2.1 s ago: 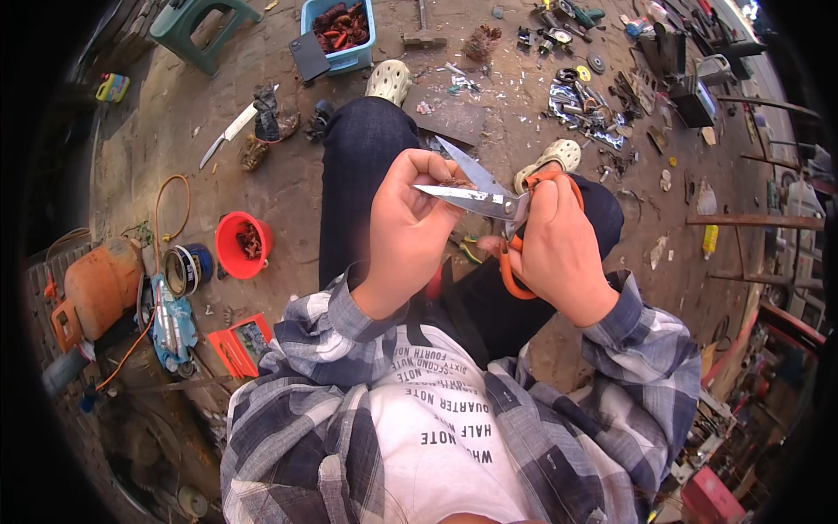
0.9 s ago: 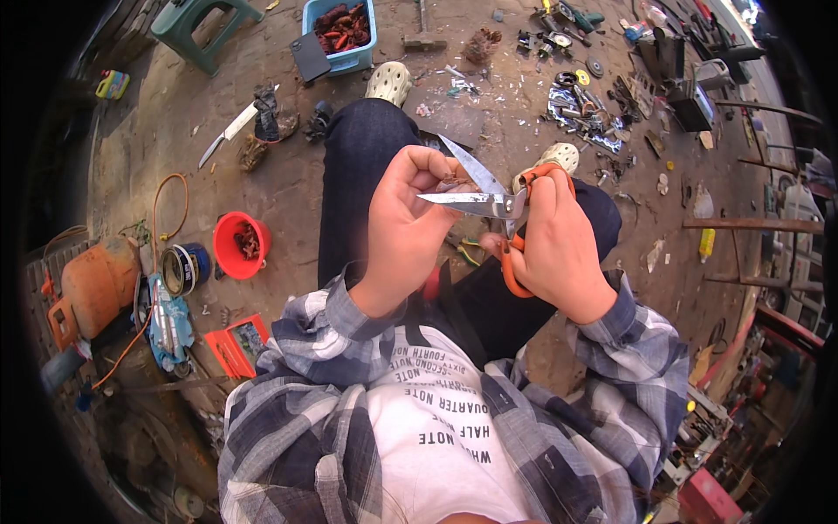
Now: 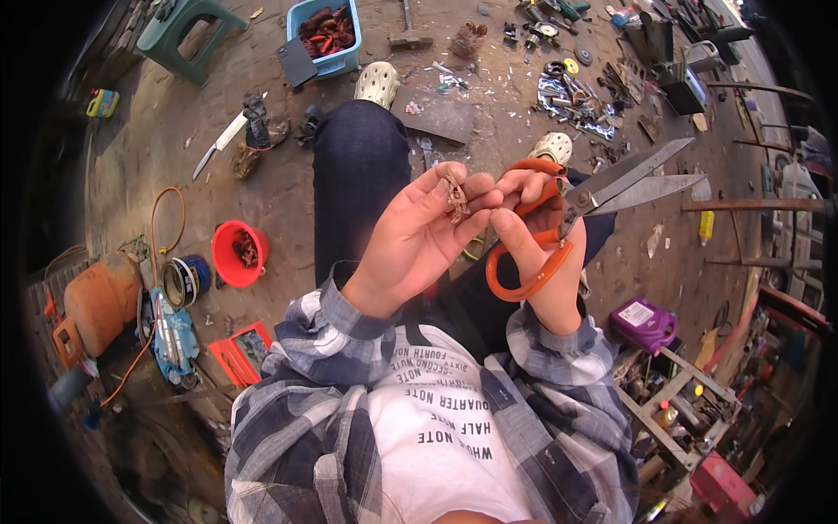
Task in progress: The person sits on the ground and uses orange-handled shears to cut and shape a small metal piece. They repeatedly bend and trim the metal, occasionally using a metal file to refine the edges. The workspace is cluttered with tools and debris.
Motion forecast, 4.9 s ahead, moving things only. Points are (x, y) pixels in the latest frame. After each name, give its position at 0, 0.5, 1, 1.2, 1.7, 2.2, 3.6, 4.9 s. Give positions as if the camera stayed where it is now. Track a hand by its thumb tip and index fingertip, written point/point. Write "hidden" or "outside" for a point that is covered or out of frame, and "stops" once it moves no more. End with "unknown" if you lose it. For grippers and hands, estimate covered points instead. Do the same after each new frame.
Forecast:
orange-handled shears: (574, 204) (552, 212) (538, 214) (542, 208) (536, 197) (522, 200) (530, 200) (539, 213)
small metal piece with copper wire: (456, 199) (457, 198) (473, 193) (478, 195) (470, 186) (461, 177) (486, 211) (445, 188)
left hand: (436, 185)/(461, 171) (445, 185)/(462, 175) (457, 188)/(492, 162) (452, 193)/(492, 164) (463, 192)/(488, 163) (459, 184)/(477, 163) (471, 220)/(496, 193) (438, 204)/(466, 178)
right hand: (495, 218)/(526, 201) (474, 215)/(505, 205) (479, 206)/(507, 203) (486, 205)/(511, 201) (484, 192)/(510, 191) (472, 199)/(497, 189) (490, 217)/(509, 205) (513, 246)/(545, 214)

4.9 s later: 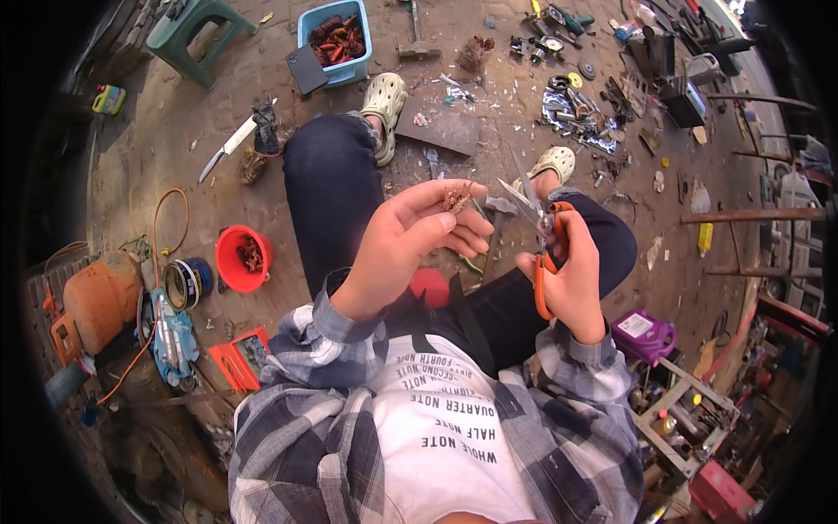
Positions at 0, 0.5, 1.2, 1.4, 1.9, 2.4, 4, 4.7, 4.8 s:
orange-handled shears: (545, 225) (565, 209) (563, 207) (558, 207) (568, 207) (583, 210) (569, 231) (516, 227) (514, 227)
small metal piece with copper wire: (457, 200) (486, 229) (487, 237) (488, 237) (494, 240) (494, 236) (494, 221) (484, 206) (483, 205)
left hand: (450, 216)/(477, 191) (456, 223)/(489, 204) (473, 238)/(481, 212) (477, 237)/(482, 216) (483, 235)/(484, 220) (487, 232)/(488, 219) (490, 233)/(474, 216) (474, 218)/(458, 201) (472, 217)/(456, 201)
right hand: (519, 257)/(550, 226) (505, 239)/(526, 218) (515, 233)/(523, 221) (515, 229)/(519, 221) (515, 233)/(527, 219) (516, 231)/(537, 216) (500, 232)/(535, 223) (480, 263)/(525, 228) (478, 264)/(523, 229)

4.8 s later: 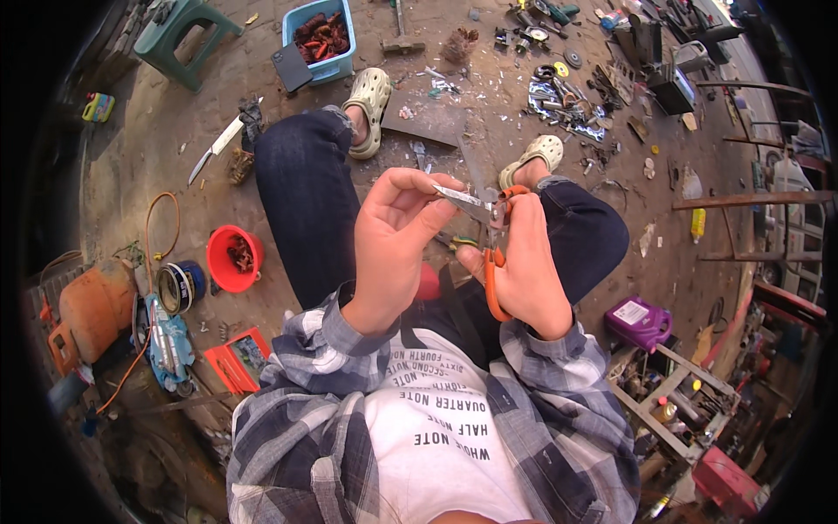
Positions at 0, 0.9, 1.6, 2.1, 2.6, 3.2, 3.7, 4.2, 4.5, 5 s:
orange-handled shears: (495, 215) (494, 212) (486, 214) (481, 220) (476, 226) (502, 211) (496, 216) (498, 219) (492, 218) (487, 221)
left hand: (449, 206)/(432, 190) (431, 198)/(436, 184) (433, 198)/(427, 193) (444, 207)/(424, 202) (441, 200)/(425, 194) (429, 188)/(435, 185) (430, 195)/(430, 182) (436, 196)/(429, 187) (436, 199)/(425, 186) (443, 208)/(419, 192)
right hand: (460, 254)/(504, 216) (464, 242)/(512, 205) (454, 251)/(503, 210) (446, 259)/(494, 218) (450, 264)/(477, 241) (479, 244)/(518, 196) (478, 251)/(509, 197) (479, 254)/(506, 212) (474, 253)/(506, 209) (467, 255)/(500, 212)

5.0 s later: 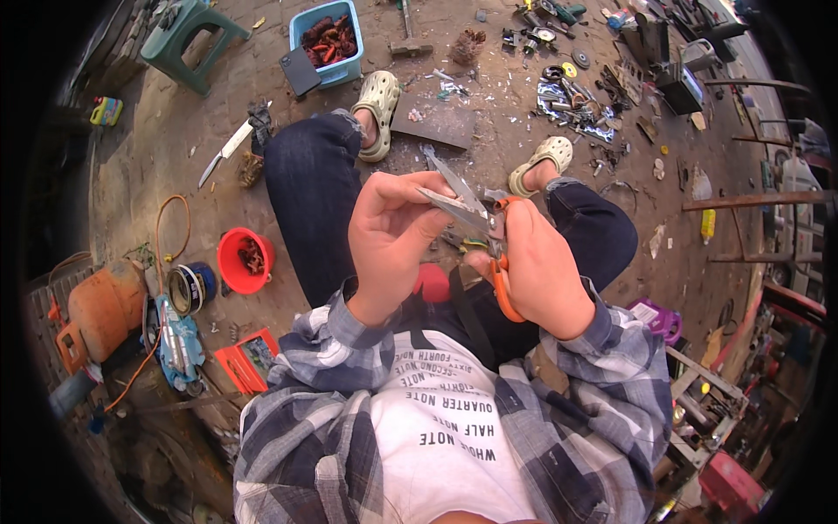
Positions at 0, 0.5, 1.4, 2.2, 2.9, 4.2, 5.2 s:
orange-handled shears: (492, 227) (494, 214) (488, 220) (538, 187) (550, 181) (499, 209) (490, 228)
small metal piece with copper wire: (457, 202) (454, 203) (450, 202) (459, 203) (472, 208) (461, 196) (447, 188)
left hand: (447, 215)/(423, 199) (449, 215)/(424, 205) (446, 214)/(423, 207) (438, 200)/(442, 187) (459, 220)/(457, 204) (449, 211)/(448, 192) (441, 207)/(425, 195)
right hand: (472, 261)/(505, 218) (469, 248)/(510, 202) (463, 257)/(504, 214) (484, 211)/(495, 199) (485, 213)/(506, 193) (481, 250)/(520, 197) (462, 275)/(496, 221)

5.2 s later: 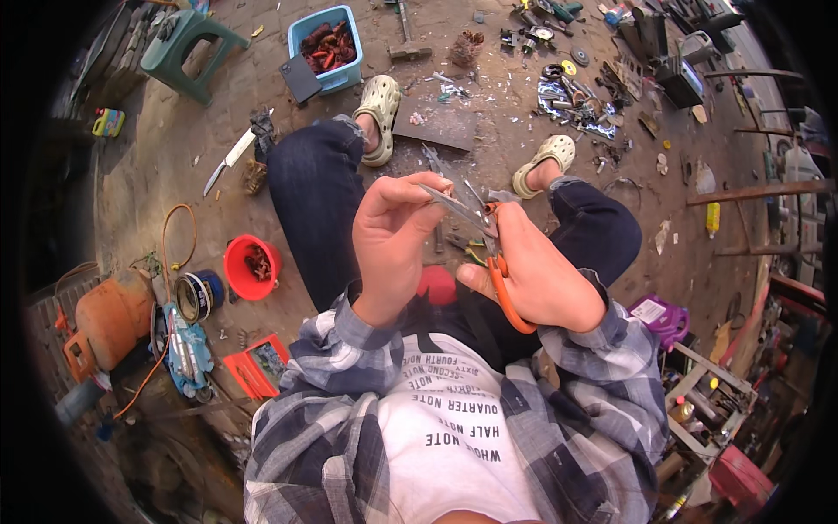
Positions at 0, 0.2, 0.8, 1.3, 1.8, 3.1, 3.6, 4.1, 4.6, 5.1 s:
orange-handled shears: (490, 231) (487, 231) (528, 201) (513, 210) (517, 208) (523, 209) (518, 215) (517, 206) (538, 206) (523, 222)
left hand: (440, 212)/(423, 201) (435, 208)/(421, 202) (435, 196)/(429, 185) (427, 193)/(425, 176) (428, 189)/(427, 176) (428, 188)/(430, 178) (426, 190)/(427, 179) (428, 183)/(428, 176) (431, 194)/(431, 183) (433, 194)/(432, 181)
right hand: (463, 278)/(496, 223) (464, 278)/(495, 230) (495, 214)/(528, 187) (497, 240)/(527, 203) (499, 233)/(533, 199) (503, 234)/(541, 204) (501, 242)/(536, 213) (503, 230)/(542, 203) (519, 227)/(552, 205) (506, 250)/(541, 223)

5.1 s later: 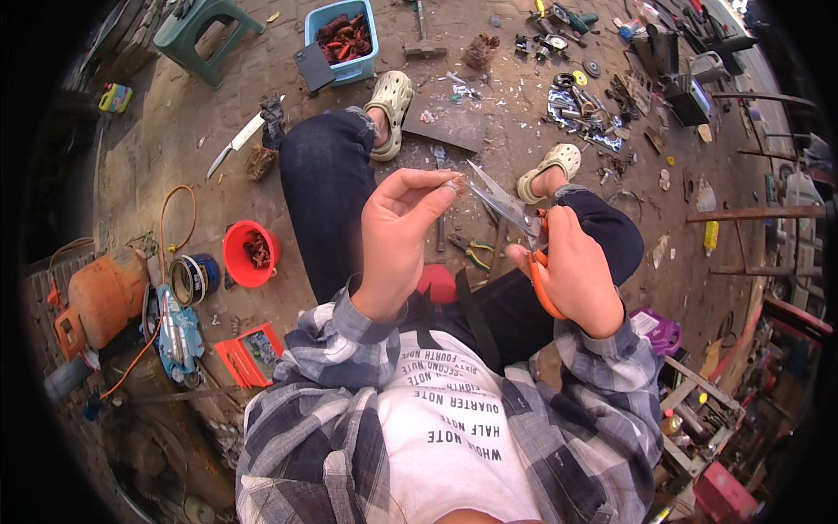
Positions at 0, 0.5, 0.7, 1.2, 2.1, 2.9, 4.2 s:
orange-handled shears: (530, 227) (521, 218) (521, 219) (545, 218) (583, 178) (588, 177) (503, 220)
small metal piece with copper wire: (453, 183) (447, 175) (447, 173) (456, 182) (488, 223) (497, 229) (463, 209)
left hand: (446, 191)/(446, 178) (441, 182)/(440, 169) (443, 181)/(442, 169) (447, 186)/(448, 175) (470, 223)/(474, 205) (476, 222)/(490, 206) (456, 210)/(449, 202)
right hand: (513, 252)/(548, 229) (504, 242)/(544, 220) (504, 242)/(544, 223) (512, 242)/(541, 237) (514, 224)/(525, 200) (524, 217)/(536, 194) (472, 254)/(519, 216)

